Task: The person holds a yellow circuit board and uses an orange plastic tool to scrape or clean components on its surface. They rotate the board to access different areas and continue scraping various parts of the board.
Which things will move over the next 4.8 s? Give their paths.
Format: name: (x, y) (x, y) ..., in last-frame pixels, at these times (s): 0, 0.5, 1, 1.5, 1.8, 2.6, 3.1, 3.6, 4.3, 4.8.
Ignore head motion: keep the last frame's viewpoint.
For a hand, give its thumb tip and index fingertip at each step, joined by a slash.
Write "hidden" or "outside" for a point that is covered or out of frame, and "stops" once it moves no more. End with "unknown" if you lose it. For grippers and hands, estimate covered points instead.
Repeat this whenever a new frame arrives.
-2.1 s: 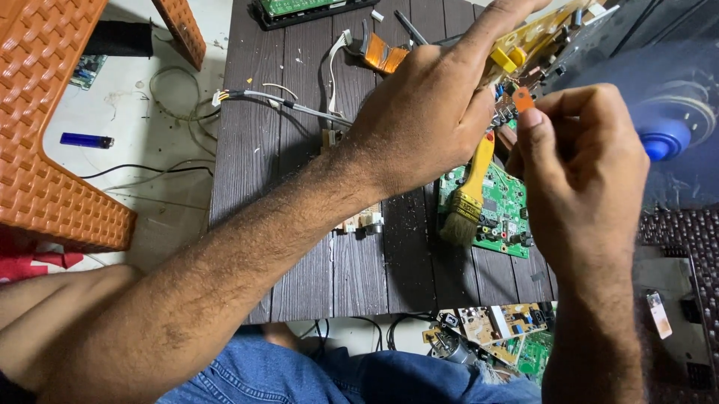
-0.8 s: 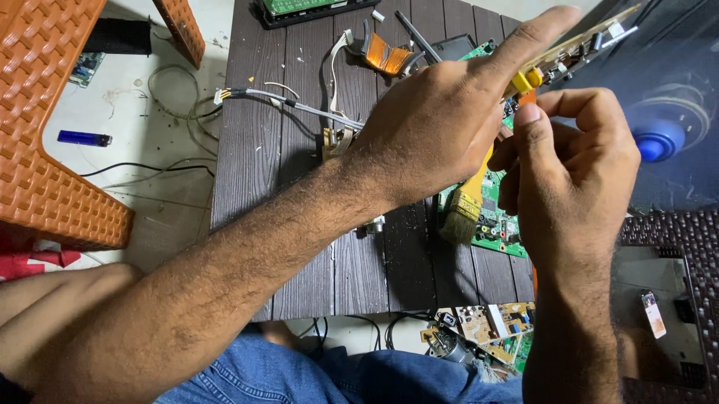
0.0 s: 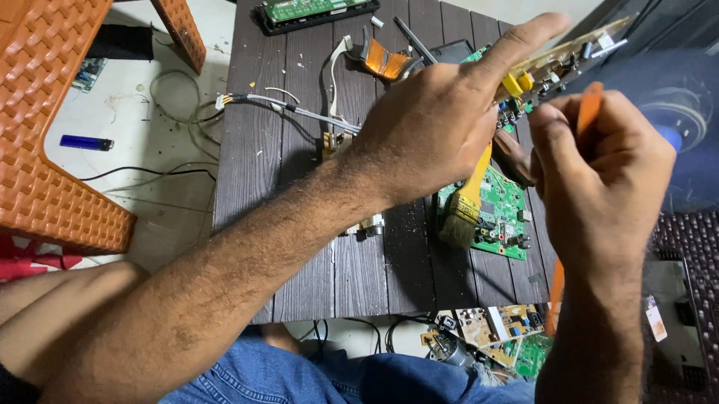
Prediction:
yellow circuit board: (545, 73) (553, 67) (560, 58) (525, 78) (526, 110) (504, 120) (501, 121) (495, 120) (491, 115) (439, 52)
orange hacksaw blade tool: (586, 118) (537, 233) (518, 250) (586, 114) (707, 107) (617, 149) (617, 148) (606, 144) (592, 138) (594, 102)
left hand: (472, 109)/(548, 16) (505, 100)/(552, 28) (501, 104)/(547, 21) (498, 116)/(540, 20) (495, 95)/(516, 18) (486, 66)/(496, 36) (480, 81)/(491, 36) (467, 93)/(469, 76) (465, 99)/(443, 80) outside
right hand: (541, 105)/(539, 124) (515, 95)/(517, 106) (523, 94)/(522, 95) (510, 104)/(516, 111) (598, 102)/(606, 98) (548, 140)/(551, 169) (548, 141)/(551, 168) (541, 140)/(548, 172) (532, 134)/(539, 168) (622, 75)/(607, 86)

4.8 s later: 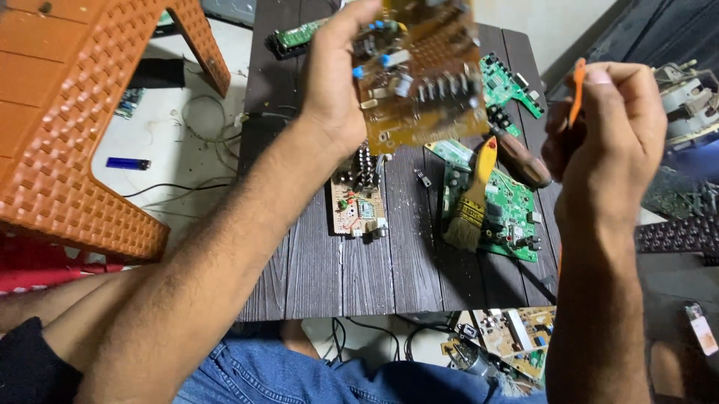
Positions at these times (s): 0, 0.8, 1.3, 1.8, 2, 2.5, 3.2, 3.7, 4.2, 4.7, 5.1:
yellow circuit board: (421, 65) (419, 56) (407, 56) (407, 66) (406, 74) (426, 122) (431, 119) (433, 121) stops
orange hacksaw blade tool: (575, 101) (488, 88) (450, 82) (449, 87) (449, 87) hidden hidden hidden hidden hidden hidden
left hand: (375, 4)/(399, 18) outside/(408, 14) (390, 6)/(396, 7) (377, 11)/(394, 28) (380, 19)/(381, 12) (432, 66)/(442, 79) (441, 73)/(442, 88) (439, 101)/(441, 89) (438, 95)/(440, 92) (440, 95)/(434, 92) (439, 95)/(426, 95)
right hand: (597, 75)/(584, 86) (454, 79)/(455, 63) (455, 93)/(458, 92) (435, 143)/(430, 128) (448, 117)/(450, 110) (459, 96)/(466, 92) (448, 98)/(460, 102) (453, 94)/(461, 101) stops

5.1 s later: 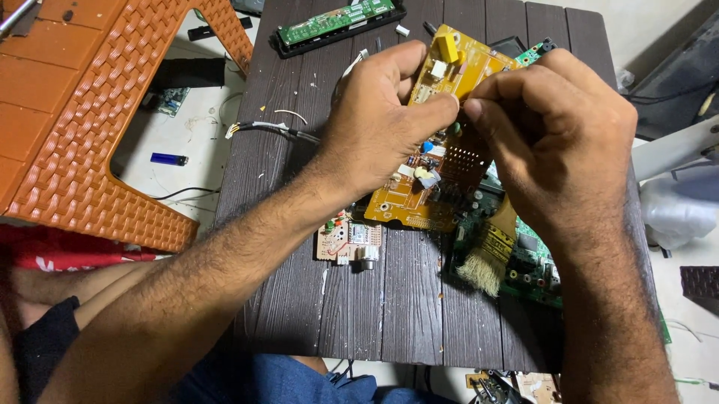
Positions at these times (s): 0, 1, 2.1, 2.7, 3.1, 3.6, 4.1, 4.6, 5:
yellow circuit board: (447, 137) (439, 138) (441, 139) (439, 138) (439, 138) (437, 140) stops
left hand: (451, 105)/(430, 105) (445, 107)/(446, 98) (447, 106)/(428, 106) (449, 101)/(434, 104) (443, 103)/(445, 102) (441, 97)/(444, 103) (436, 97)/(442, 72) (438, 106)/(428, 93) (439, 112)/(439, 87)
right hand: (471, 97)/(483, 105) (465, 101)/(470, 106) (464, 119)/(474, 117) (468, 102)/(474, 107) (470, 101)/(476, 109) (463, 99)/(477, 109) (467, 107)/(473, 110) (450, 106)/(463, 117) (451, 108)/(464, 115)

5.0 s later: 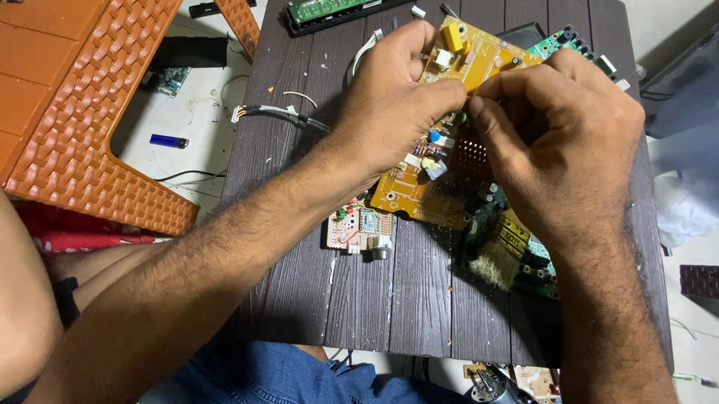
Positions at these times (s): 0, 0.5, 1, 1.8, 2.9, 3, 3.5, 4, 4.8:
yellow circuit board: (453, 129) (453, 128) (456, 128) (456, 130) (465, 130) (465, 128) (462, 126) (477, 128) (480, 73)
left hand: (460, 96)/(463, 69) (464, 96)/(461, 69) (467, 96)/(459, 78) (467, 98)/(477, 63) (472, 98)/(480, 68) (472, 97)/(484, 66) (467, 93)/(482, 54) (473, 95)/(465, 79) (472, 74)/(488, 26)
right hand: (475, 92)/(488, 101) (490, 91)/(503, 99) (487, 88)/(505, 101) (485, 97)/(500, 105) (501, 86)/(514, 97) (501, 88)/(512, 98) (484, 104)/(488, 110) (502, 73)/(522, 86) (483, 78)/(498, 87)

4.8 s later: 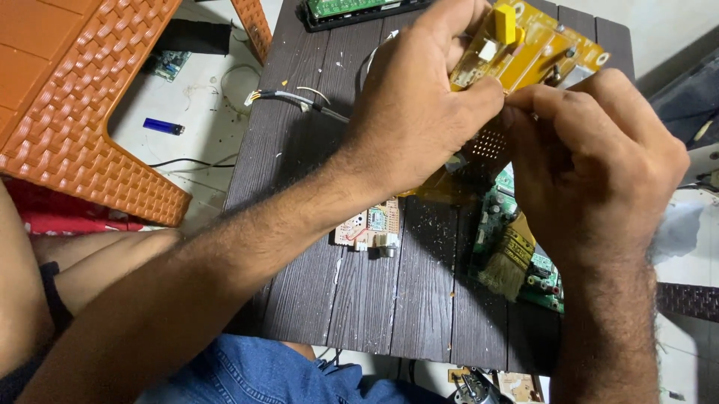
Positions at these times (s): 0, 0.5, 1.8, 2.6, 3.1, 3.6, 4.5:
yellow circuit board: (506, 84) (569, 45) (557, 39) (567, 41) (577, 64) (564, 56) (562, 56)
left hand: (497, 84)/(519, 39) (527, 68)/(544, 25) (495, 57)/(530, 13) (493, 78)/(536, 26) (507, 98)/(551, 50) (508, 92)/(544, 32) (509, 91)/(540, 41)
right hand: (503, 89)/(518, 99) (556, 77)/(556, 77) (538, 124)/(594, 76) (527, 90)/(519, 88) (558, 78)/(558, 83) (547, 77)/(562, 77) (548, 78)/(558, 89)

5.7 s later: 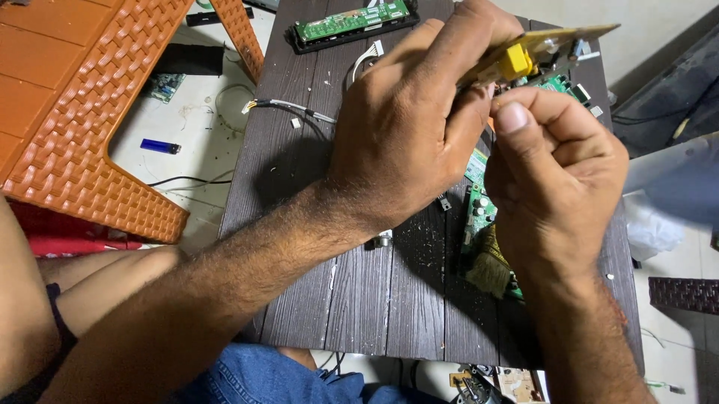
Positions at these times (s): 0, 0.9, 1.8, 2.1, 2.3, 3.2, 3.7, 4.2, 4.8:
yellow circuit board: (528, 58) (527, 84) (525, 88) (520, 89) (516, 81) (520, 72) (518, 78) (515, 81) (529, 86)
left hand: (471, 85)/(505, 40) (498, 91)/(507, 57) (489, 109)/(510, 68) (496, 112)/(502, 66) (497, 102)/(509, 53) (481, 91)/(506, 37) (481, 86)/(494, 48) (494, 85)/(507, 39) (490, 106)/(520, 65)
right hand: (507, 111)/(494, 107) (569, 113)/(554, 96) (550, 96)/(541, 105) (535, 94)/(532, 104) (526, 90)/(529, 106) (503, 106)/(500, 114) (626, 125)/(647, 72) (503, 101)/(517, 98) (541, 89)/(544, 105)

